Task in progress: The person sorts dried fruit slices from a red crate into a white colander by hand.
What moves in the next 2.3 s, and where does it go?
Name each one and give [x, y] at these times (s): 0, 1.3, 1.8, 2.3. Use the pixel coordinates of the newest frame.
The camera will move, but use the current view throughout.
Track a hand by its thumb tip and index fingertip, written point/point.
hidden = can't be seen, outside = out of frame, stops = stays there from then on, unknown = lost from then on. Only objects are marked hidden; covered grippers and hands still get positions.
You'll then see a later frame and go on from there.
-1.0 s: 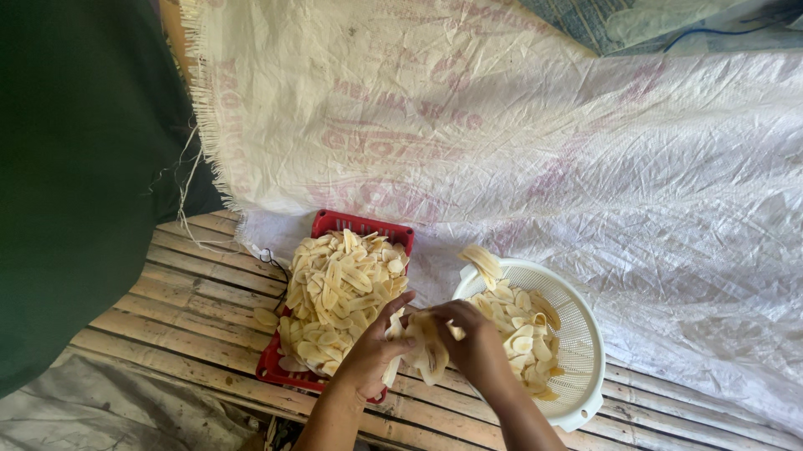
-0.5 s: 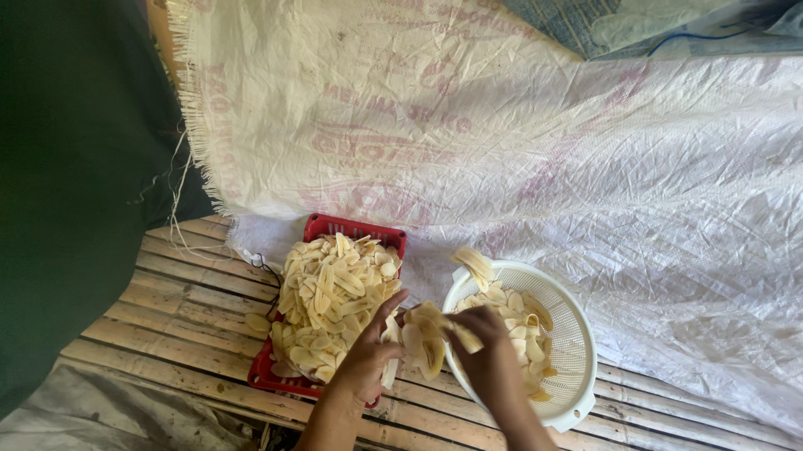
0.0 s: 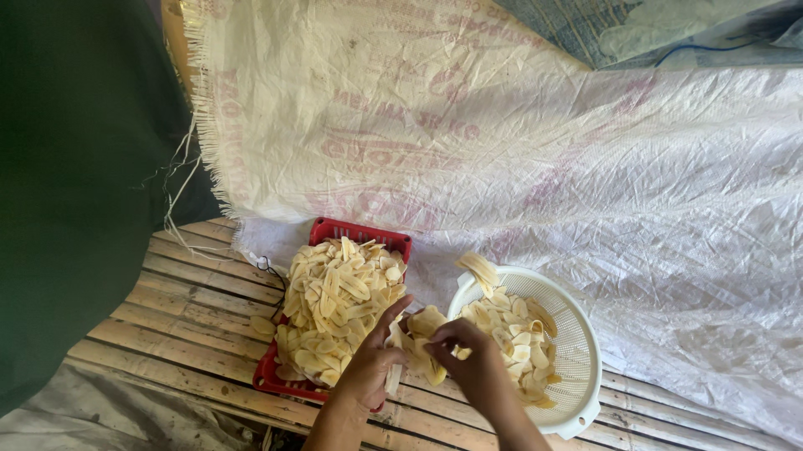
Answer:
single pale yellow fruit slice: [459, 351] [525, 309] hidden hidden
left hand: [407, 359]/[408, 300] [415, 348]/[411, 298] [407, 326]/[403, 287] [406, 331]/[407, 299]
right hand: [430, 350]/[435, 342] [539, 311]/[539, 303] [549, 318]/[544, 301] [475, 332]/[472, 327]

